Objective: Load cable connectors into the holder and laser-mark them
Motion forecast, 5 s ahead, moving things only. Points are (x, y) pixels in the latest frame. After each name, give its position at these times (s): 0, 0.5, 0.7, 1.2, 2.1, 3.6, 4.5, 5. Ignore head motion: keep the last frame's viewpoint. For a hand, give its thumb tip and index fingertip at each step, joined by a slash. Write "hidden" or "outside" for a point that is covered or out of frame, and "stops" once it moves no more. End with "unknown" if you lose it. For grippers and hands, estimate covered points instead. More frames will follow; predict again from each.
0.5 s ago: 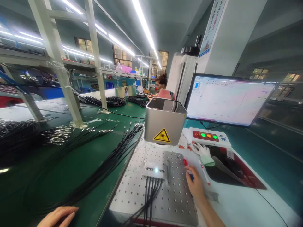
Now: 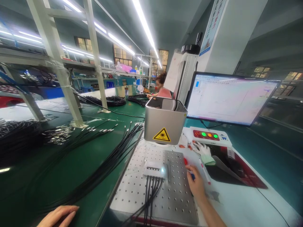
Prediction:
hinged metal connector holder: (156, 170) (156, 170) (156, 170) (156, 170) outside outside outside outside
right hand: (189, 172)/(186, 168) (190, 172)/(187, 168) (186, 169)/(184, 165) (165, 176)/(165, 166) outside outside outside outside

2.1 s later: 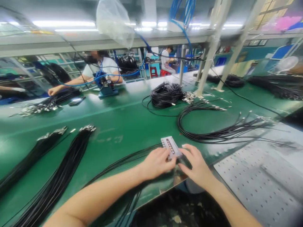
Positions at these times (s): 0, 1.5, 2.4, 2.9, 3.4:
bunch of black cables with metal connectors: (121, 164) (107, 173) (137, 173) (136, 167) (114, 186)
left hand: (169, 159)/(175, 156) (165, 161)/(168, 154) (156, 152)/(152, 150) (151, 140)/(149, 142) (160, 171)/(156, 161)
right hand: (182, 161)/(180, 150) (167, 136)/(165, 127) (174, 168)/(169, 137) (174, 167)/(168, 137) (177, 161)/(170, 137)

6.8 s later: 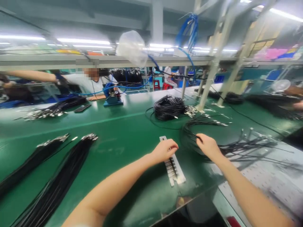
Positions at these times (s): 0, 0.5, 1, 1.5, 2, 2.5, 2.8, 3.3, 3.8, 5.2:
bunch of black cables with metal connectors: hidden (192, 147) (189, 147) (185, 139) (182, 149) (184, 173) (187, 153) (191, 144) (187, 145) (192, 214)
left hand: (175, 149)/(178, 150) (187, 149)/(189, 146) (184, 152)/(189, 145) (186, 154)/(189, 148) (184, 125)/(187, 132) (199, 125)/(196, 127) (203, 110)/(202, 112) (204, 97)/(203, 100) (188, 115)/(187, 117) (210, 125)/(211, 128)
right hand: (197, 139)/(195, 137) (192, 145)/(194, 146) (188, 142)/(190, 142) (194, 125)/(196, 128) (186, 161)/(190, 165) (192, 190)/(196, 193) (188, 162)/(189, 166) (192, 147)/(188, 149) (192, 143)/(188, 148) unknown

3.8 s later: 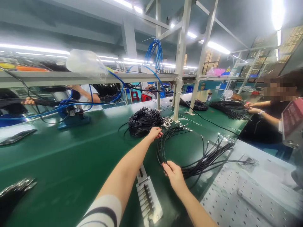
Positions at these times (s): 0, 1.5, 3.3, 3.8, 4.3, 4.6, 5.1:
bunch of black cables with metal connectors: (163, 163) outside (62, 184) outside outside outside outside
left hand: (162, 128)/(162, 130) (176, 143)/(177, 146) unknown

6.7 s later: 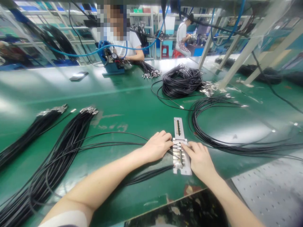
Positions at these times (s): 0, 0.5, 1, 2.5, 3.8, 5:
bunch of black cables with metal connectors: (92, 144) (89, 146) (92, 145) (96, 144) (90, 146) (81, 150)
left hand: (170, 147)/(172, 145) (168, 145)/(167, 148) (171, 148)/(175, 147) (171, 152)/(175, 152) (168, 153)/(168, 156) (167, 156)/(165, 158)
right hand: (190, 150)/(182, 143) (192, 153)/(183, 148) (190, 152)/(182, 148) (190, 155)/(182, 151) (196, 158)/(183, 155) (202, 162)/(189, 156)

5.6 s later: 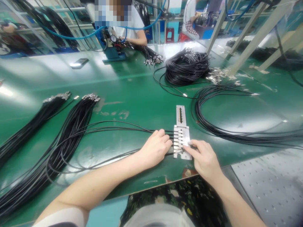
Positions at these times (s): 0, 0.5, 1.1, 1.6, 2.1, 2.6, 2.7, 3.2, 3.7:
bunch of black cables with metal connectors: (90, 130) (93, 128) (91, 131) (92, 129) (94, 127) (100, 127) (104, 125) (114, 121) (104, 125)
left hand: (169, 144)/(169, 146) (170, 149)/(176, 145) (159, 147)/(160, 151) (165, 150)/(171, 149) (166, 153)/(177, 149) (169, 142)/(165, 144) (169, 141)/(166, 145) (169, 143)/(171, 148) (171, 143)/(170, 147)
right hand: (196, 151)/(184, 147) (195, 150)/(184, 147) (203, 154)/(191, 148) (196, 155)/(184, 150) (195, 153)/(183, 151) (193, 158)/(182, 143) (192, 157)/(183, 143) stops

